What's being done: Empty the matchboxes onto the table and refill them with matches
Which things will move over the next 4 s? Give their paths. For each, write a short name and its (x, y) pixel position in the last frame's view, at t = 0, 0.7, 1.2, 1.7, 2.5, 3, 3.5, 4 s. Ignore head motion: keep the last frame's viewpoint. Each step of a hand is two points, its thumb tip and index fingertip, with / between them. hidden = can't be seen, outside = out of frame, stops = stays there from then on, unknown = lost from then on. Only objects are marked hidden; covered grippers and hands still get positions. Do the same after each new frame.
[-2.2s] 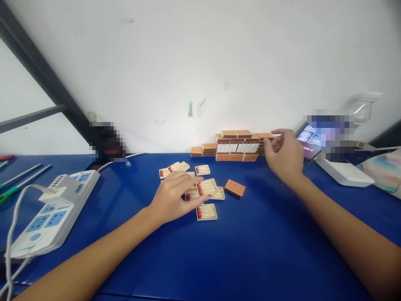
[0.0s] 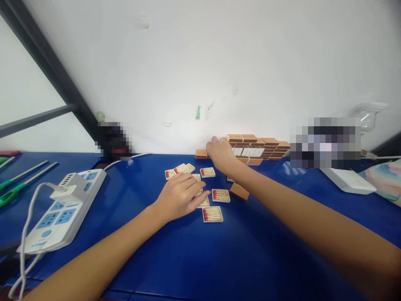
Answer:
orange matchbox sleeve: hidden hidden hidden (261, 174) (222, 189) (214, 185) (230, 177) (288, 139)
white tray of matches: hidden hidden hidden hidden hidden (201, 191) (211, 186) (208, 185)
left hand: (208, 192)/(205, 188) (209, 196)/(207, 191) (210, 197)/(205, 195) (214, 203)/(208, 201) (219, 200)/(217, 182) (212, 191)/(209, 179) (215, 194)/(208, 179) (213, 192)/(205, 179)
right hand: (214, 152)/(211, 149) (215, 154)/(210, 151) (211, 158)/(208, 154) (257, 181)/(262, 181) (229, 191)/(216, 180) (224, 184)/(217, 184) (238, 171)/(240, 179) (295, 140)/(293, 145)

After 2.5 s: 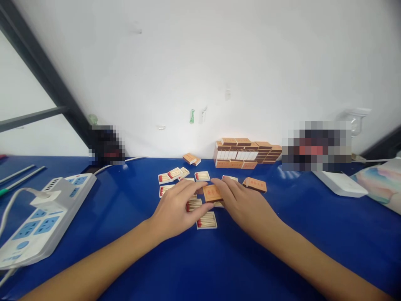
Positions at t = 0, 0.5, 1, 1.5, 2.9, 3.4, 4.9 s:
orange matchbox sleeve: (233, 197) (233, 197) (233, 197) (233, 197) hidden (234, 194) (207, 188)
orange matchbox sleeve: (212, 193) (204, 190) (222, 181) (280, 144) (275, 148) stops
white tray of matches: hidden (191, 196) (202, 191) (200, 189) (215, 186) stops
left hand: (211, 205)/(209, 187) (204, 196)/(201, 183) (208, 199)/(200, 184) (206, 197)/(198, 184) (208, 202)/(206, 185) (207, 202)/(204, 193) (208, 197)/(203, 184)
right hand: (222, 195)/(209, 185) (216, 189)/(210, 189) (231, 175)/(234, 184) (286, 145)/(285, 150) (219, 191)/(219, 182) (235, 205)/(241, 195) (219, 187)/(217, 185)

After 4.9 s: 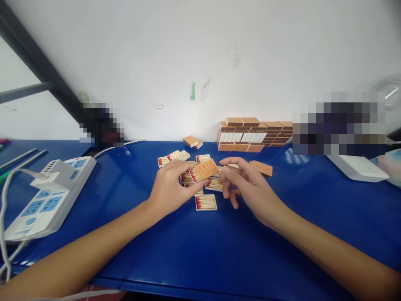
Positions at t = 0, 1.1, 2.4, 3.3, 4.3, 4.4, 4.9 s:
orange matchbox sleeve: (206, 170) (221, 165) (291, 118) stops
white tray of matches: (195, 175) (203, 173) (208, 180) hidden hidden hidden hidden
orange matchbox sleeve: (262, 168) (262, 168) (262, 168) (215, 182) (209, 172) (209, 172) (231, 158)
white tray of matches: hidden hidden hidden (204, 184) (196, 178) (196, 178) (203, 176)
left hand: (208, 180)/(203, 167) (208, 182)/(203, 165) (210, 189)/(208, 171) (213, 191)/(214, 172) (207, 180)/(205, 165) (207, 180)/(205, 166) (209, 184)/(206, 166)
right hand: (220, 170)/(218, 167) (231, 157)/(233, 165) (293, 124)/(298, 124) (221, 190)/(211, 171) (226, 165)/(220, 165) (224, 166)/(218, 168) (239, 150)/(243, 163)

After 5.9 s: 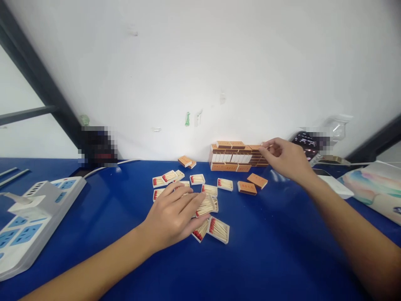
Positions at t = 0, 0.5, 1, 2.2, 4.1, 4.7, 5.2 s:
orange matchbox sleeve: (258, 181) (258, 180) (257, 144) stops
orange matchbox sleeve: (247, 188) (247, 188) (247, 188) (212, 206) (268, 146) stops
white tray of matches: hidden hidden hidden (195, 208) (182, 178) (166, 167) (167, 169)
single matchstick: hidden hidden hidden hidden (158, 219) (152, 224) (146, 228)
left hand: (208, 213)/(207, 197) (208, 213)/(208, 197) (207, 214)/(209, 198) (210, 215)/(207, 199) (187, 183)/(182, 171) (170, 171)/(164, 163) (172, 173)/(166, 164)
right hand: (259, 151)/(263, 152) (257, 185)/(262, 182) (259, 149)/(256, 142) (214, 216)/(206, 195) (288, 139)/(289, 140) (151, 232)/(153, 228) (154, 226)/(160, 226)

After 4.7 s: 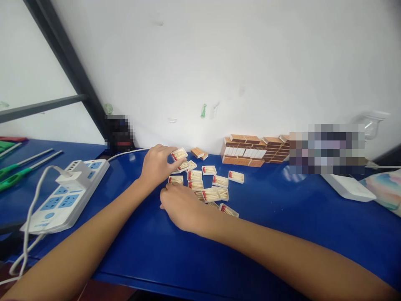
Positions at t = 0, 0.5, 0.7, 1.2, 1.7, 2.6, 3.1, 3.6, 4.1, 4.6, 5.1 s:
white tray of matches: (180, 155) (181, 156) (183, 157) (181, 155) (193, 167) (194, 176) (189, 168) (184, 165) (183, 167) (197, 176) hidden
orange matchbox sleeve: (197, 152) (197, 152) (197, 152) (197, 152) (197, 152) (197, 152) (197, 152) (197, 153) (204, 152) (241, 175) (212, 174)
white tray of matches: hidden hidden hidden hidden hidden hidden hidden hidden hidden (230, 174) (203, 177)
orange matchbox sleeve: (203, 156) (203, 156) (203, 156) (203, 156) (203, 156) (203, 156) (203, 156) (203, 157) (202, 158) (258, 192) (258, 192)
single matchstick: (167, 202) (163, 206) (185, 189) (213, 186) (214, 187) hidden hidden hidden hidden hidden hidden
left hand: (183, 158)/(178, 151) (185, 160)/(179, 152) (187, 161)/(182, 153) (187, 159)/(181, 152) (199, 172)/(193, 162) (203, 180)/(199, 169) (198, 171)/(195, 166) (194, 164)/(191, 160) (193, 164)/(191, 160) (206, 177)/(204, 168) (212, 183)/(208, 171)
right hand: (165, 209)/(167, 207) (169, 205)/(173, 206) (193, 192)/(189, 191) (216, 181)/(218, 186) (216, 187)/(216, 190) (215, 189)/(217, 193) (213, 188)/(215, 191) (200, 158)/(204, 157) (202, 159)/(210, 158) (239, 186)/(239, 177) (226, 177)/(231, 163)

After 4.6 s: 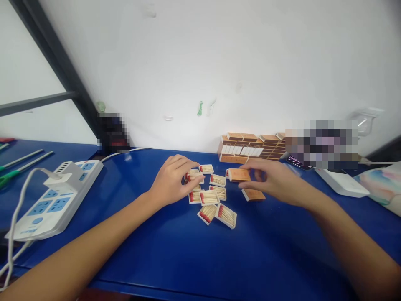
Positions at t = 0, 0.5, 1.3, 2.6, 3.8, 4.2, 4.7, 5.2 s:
orange matchbox sleeve: (239, 175) (210, 174) (213, 179) (274, 130) (274, 134) stops
white tray of matches: (228, 174) (201, 177) (200, 183) (208, 172) (209, 180) (208, 182) hidden hidden
orange matchbox sleeve: (254, 194) (254, 194) (254, 194) (254, 194) (254, 190) (255, 193) (226, 187) (223, 174)
white tray of matches: hidden hidden hidden hidden (245, 193) (243, 193) (208, 191) (204, 182)
left hand: (204, 177)/(202, 167) (210, 183)/(206, 171) (216, 190)/(211, 175) (209, 180)/(202, 169) (210, 187)/(207, 175) (208, 187)/(207, 171) (220, 199)/(220, 183) (216, 188)/(214, 173)
right hand: (237, 186)/(238, 177) (224, 176)/(229, 162) (220, 176)/(221, 187) (281, 131)/(283, 137) (250, 197)/(251, 192) (257, 203)/(256, 194) (223, 198)/(220, 177) (232, 180)/(228, 176)

